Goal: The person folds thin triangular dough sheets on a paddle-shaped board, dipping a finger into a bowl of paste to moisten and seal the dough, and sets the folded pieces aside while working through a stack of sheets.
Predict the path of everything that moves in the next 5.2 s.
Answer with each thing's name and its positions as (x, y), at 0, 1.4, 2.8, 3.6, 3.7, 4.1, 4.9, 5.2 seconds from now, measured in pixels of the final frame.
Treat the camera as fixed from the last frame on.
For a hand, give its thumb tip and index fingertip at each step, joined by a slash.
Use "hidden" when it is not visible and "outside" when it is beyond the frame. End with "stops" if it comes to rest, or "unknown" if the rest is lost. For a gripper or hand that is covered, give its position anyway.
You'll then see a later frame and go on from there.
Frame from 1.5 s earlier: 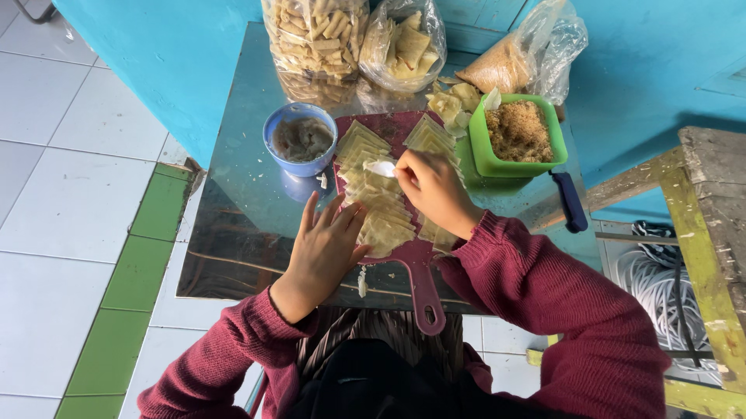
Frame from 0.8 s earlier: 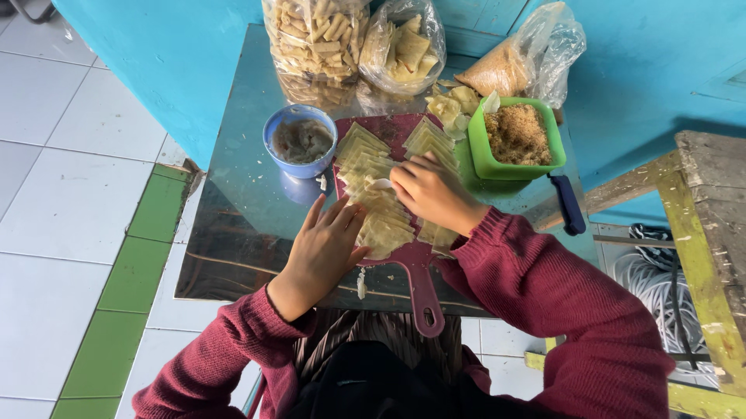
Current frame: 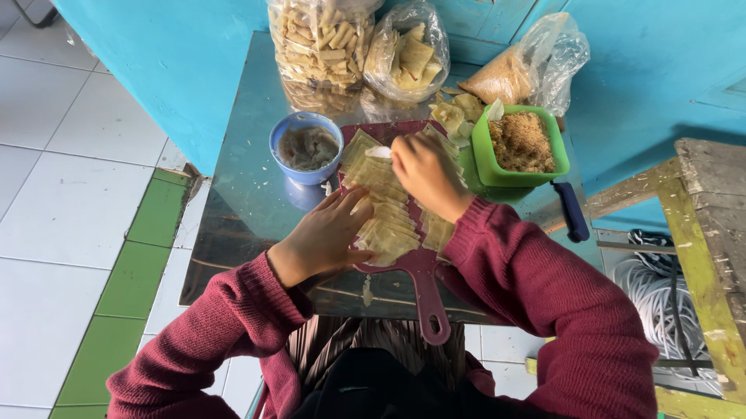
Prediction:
right hand: (393, 157)/(398, 155) (403, 161)/(408, 158) (393, 169)/(396, 169) (397, 142)/(404, 143) (391, 150)/(398, 151) (381, 154)/(384, 153) (394, 138)/(396, 135) (382, 146)/(391, 146)

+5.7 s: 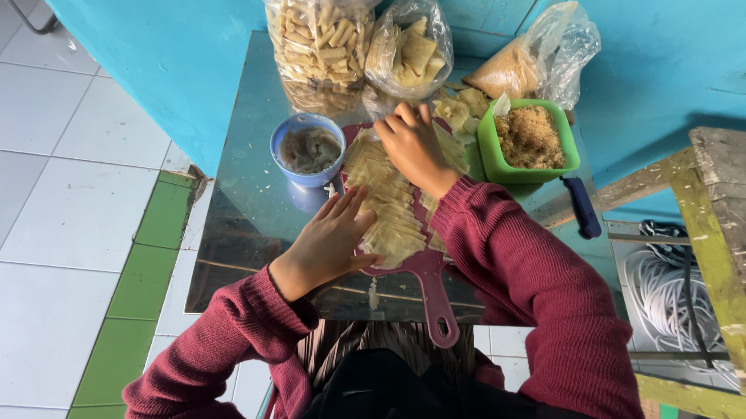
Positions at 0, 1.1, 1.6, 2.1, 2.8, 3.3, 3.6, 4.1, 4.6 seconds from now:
small white plastic spoon: (372, 135) (374, 130) (370, 134) (372, 131) (372, 117) (379, 149) (389, 142) (388, 145) (376, 178)
right hand: (386, 135)/(384, 132) (379, 126)/(383, 124) (377, 129)/(381, 127) (382, 122)/(386, 123) (385, 116)/(386, 117) (389, 146)/(395, 145) (401, 143)/(407, 146) (402, 149)/(405, 151) (392, 182)/(392, 180)

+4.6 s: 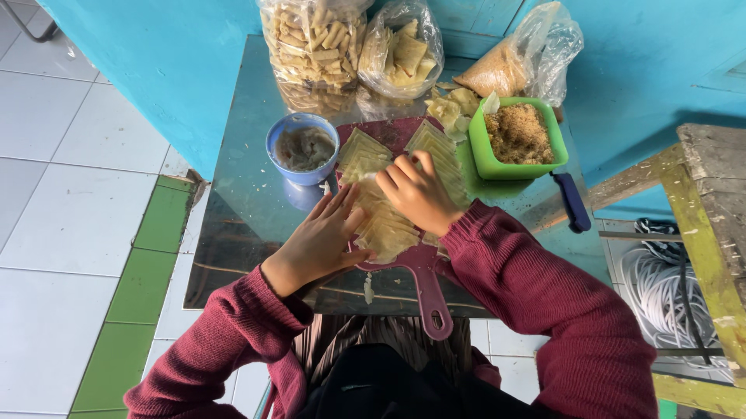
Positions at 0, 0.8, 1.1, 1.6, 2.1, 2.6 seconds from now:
small white plastic spoon: (372, 177) (461, 217) (455, 209) (451, 204) stops
left hand: (371, 256)/(366, 213) (369, 253)/(364, 210) (396, 259)/(404, 235) (421, 258)/(426, 245) (413, 257)/(421, 239) (412, 252)/(416, 234)
right hand: (387, 181)/(387, 179) (471, 214)/(473, 210) (467, 210)/(468, 206) (462, 206)/(464, 202) stops

